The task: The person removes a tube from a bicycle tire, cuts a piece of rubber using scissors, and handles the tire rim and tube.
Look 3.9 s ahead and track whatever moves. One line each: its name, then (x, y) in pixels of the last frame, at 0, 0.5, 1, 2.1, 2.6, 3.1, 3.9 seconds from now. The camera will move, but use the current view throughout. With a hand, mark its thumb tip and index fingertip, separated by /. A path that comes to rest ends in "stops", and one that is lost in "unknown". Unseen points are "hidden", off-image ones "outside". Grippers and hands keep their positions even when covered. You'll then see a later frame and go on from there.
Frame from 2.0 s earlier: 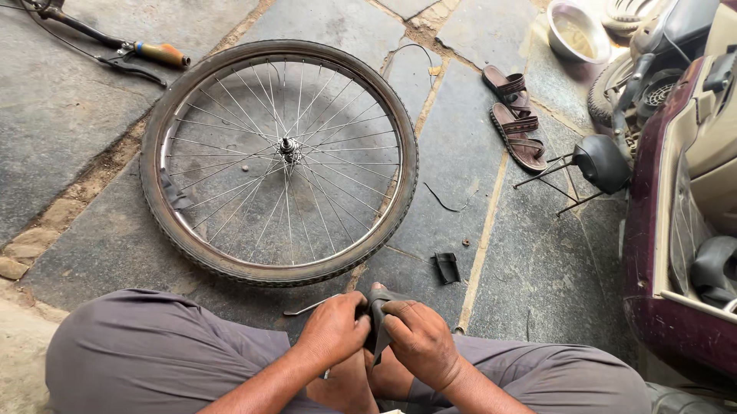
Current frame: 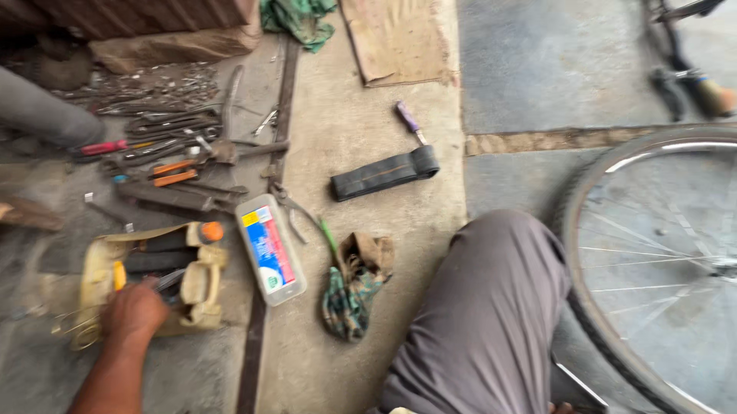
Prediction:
brass-handled scissors: (90, 328) hidden hidden outside outside outside outside
flat black rubber strip: hidden outside outside outside outside outside (691, 413)

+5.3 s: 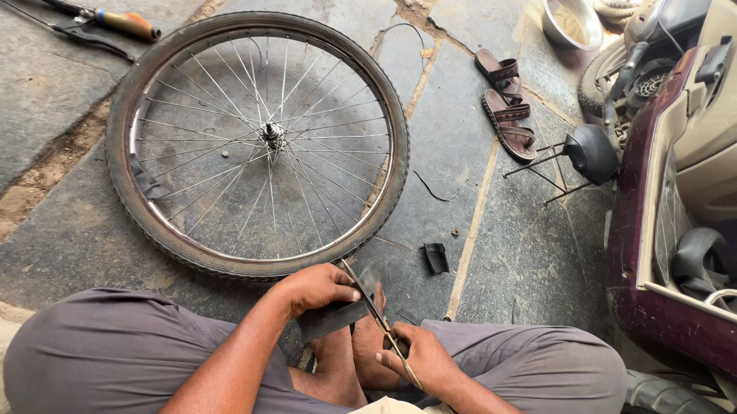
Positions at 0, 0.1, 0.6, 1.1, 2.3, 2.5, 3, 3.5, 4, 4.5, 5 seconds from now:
brass-handled scissors: (383, 325) (382, 326) (405, 303) (436, 290) hidden hidden hidden hidden hidden hidden hidden
flat black rubber strip: (332, 317) (329, 318) (341, 287) (351, 282) (385, 276) (383, 284) (379, 268) (376, 268) (385, 269) stops
left hand: (356, 298)/(359, 301) (354, 299)/(354, 302) (320, 312)/(315, 307) (338, 293)/(336, 289) (379, 276)/(384, 277) (377, 277)/(382, 263) (366, 252)/(365, 243) (365, 257)/(374, 248) (371, 254)/(383, 257) (385, 275)/(387, 273) (374, 267)/(378, 276)
right hand: (378, 359)/(394, 351) (382, 361)/(397, 353) (405, 334)/(417, 314) (448, 317)/(448, 291) (396, 271)/(397, 267) (394, 274)/(394, 269) (396, 268)/(391, 264) (392, 269)/(391, 262) (401, 258)/(405, 258) (396, 257)/(405, 262) (404, 252)/(410, 239)

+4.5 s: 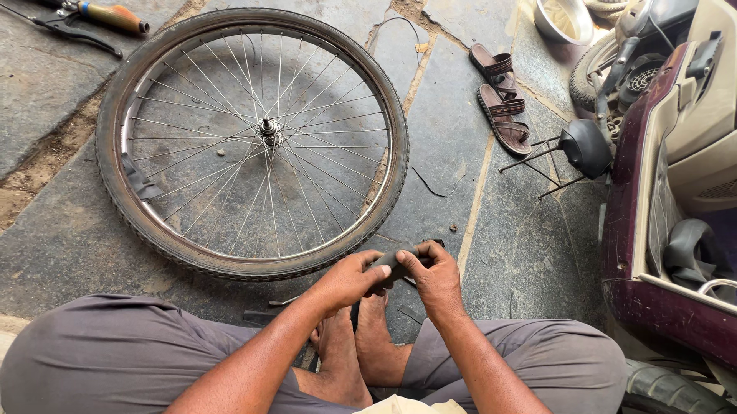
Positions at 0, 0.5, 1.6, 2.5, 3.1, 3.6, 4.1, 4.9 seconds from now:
flat black rubber strip: (390, 267) (387, 270) hidden hidden hidden (413, 233) (422, 239) (377, 208)
left hand: (389, 273)/(391, 271) (378, 265)/(381, 274) (361, 216)/(367, 193) (368, 228)/(362, 184) (367, 229)/(362, 182) (367, 229)/(364, 183) (365, 229)/(363, 182) (364, 223)/(359, 183)
right hand: (400, 254)/(409, 259) (408, 249)/(413, 236) (379, 189)/(403, 200) (402, 196)/(398, 196) (400, 215)/(400, 221) (423, 227)/(423, 223) (423, 233)/(424, 228) (381, 199)/(373, 201)

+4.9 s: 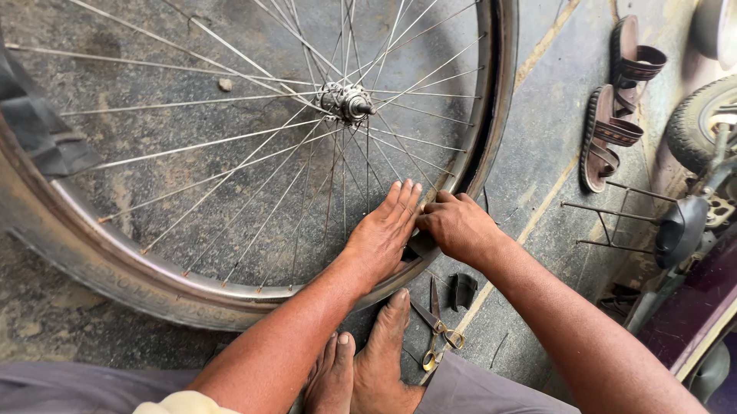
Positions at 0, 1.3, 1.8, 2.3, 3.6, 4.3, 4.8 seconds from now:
bicycle wheel with tire: (288, 106) (289, 108) (295, 106) (295, 109) (346, 175) stops
brass-handled scissors: (438, 327) (438, 327) (438, 327) (438, 327) (438, 327) (438, 327) (430, 307)
small curled black rubber scrap: (463, 290) (463, 290) (463, 290) (463, 290) (478, 317) outside hidden
left hand: (402, 259)/(416, 201) (414, 259)/(423, 201) (409, 244)/(419, 201) (405, 248)/(420, 202) (268, 368)/(263, 358) (319, 348)/(330, 336) (382, 382)/(361, 350)
right hand: (435, 231)/(421, 225) (452, 266)/(434, 247) (443, 270)/(431, 247) (447, 257)/(438, 243) (434, 304)/(458, 286) outside (427, 325)/(441, 306)

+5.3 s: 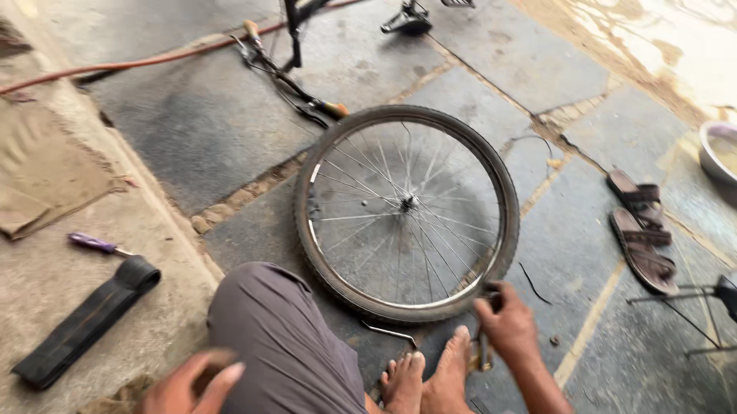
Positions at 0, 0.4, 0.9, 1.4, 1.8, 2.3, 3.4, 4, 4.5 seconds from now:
bicycle wheel with tire: (407, 212) (407, 212) (410, 210) (401, 200) stops
brass-handled scissors: (481, 339) (112, 373) hidden hidden hidden hidden hidden hidden hidden
wrinkled black rubber patch: (313, 210) (313, 210) hidden hidden hidden hidden (404, 256) hidden hidden
left hand: (307, 334)/(302, 322) (261, 338)/(265, 349) (418, 338)/(413, 322) (415, 327)/(413, 319) (372, 291)/(372, 288) (354, 298)/(362, 296) (359, 308)/(368, 299) stops
right hand: (474, 302)/(485, 286) (366, 305)/(369, 282) (425, 317)/(415, 301) (368, 315)/(374, 277) (390, 327)/(389, 298) (392, 325)/(392, 307) (413, 264)/(407, 261) (390, 314)/(385, 313) (385, 328)/(385, 314)

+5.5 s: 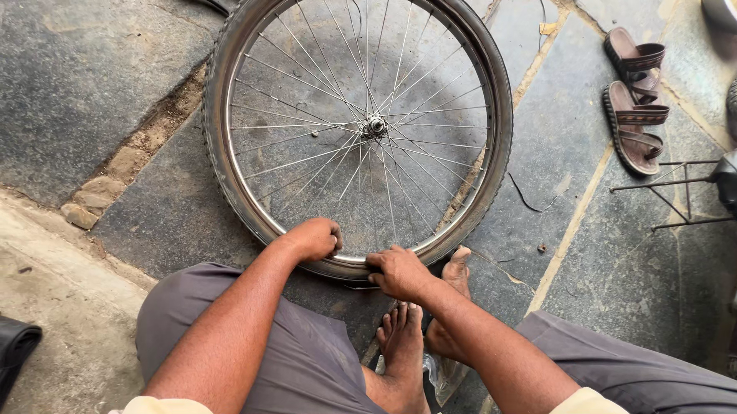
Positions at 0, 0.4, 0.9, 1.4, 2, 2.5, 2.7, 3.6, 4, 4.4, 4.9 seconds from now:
bicycle wheel with tire: (360, 129) (361, 130) (362, 127) (359, 129) (358, 130) (358, 128) (370, 128) (374, 136) stops
folded black inner tube: (14, 351) (14, 351) (14, 351) (14, 351) (14, 351) (14, 351) (14, 351) outside hidden outside hidden
left hand: (340, 241)/(348, 245) (312, 242)/(316, 237) (310, 253)/(312, 245) (306, 251)/(317, 246) (305, 251)/(317, 252) (305, 250)/(313, 247) (310, 239)/(311, 234) (66, 365)/outside (221, 345)/(133, 318) (202, 389)/(111, 377) outside
right hand: (372, 281)/(370, 265) (382, 276)/(381, 261) (321, 262)/(323, 254) (315, 263)/(320, 257) (321, 269)/(323, 255) (316, 267)/(321, 257) (321, 263)/(329, 251) (284, 256)/(280, 242) (191, 337)/(196, 328) (176, 288)/(190, 270) (93, 353)/(74, 345)

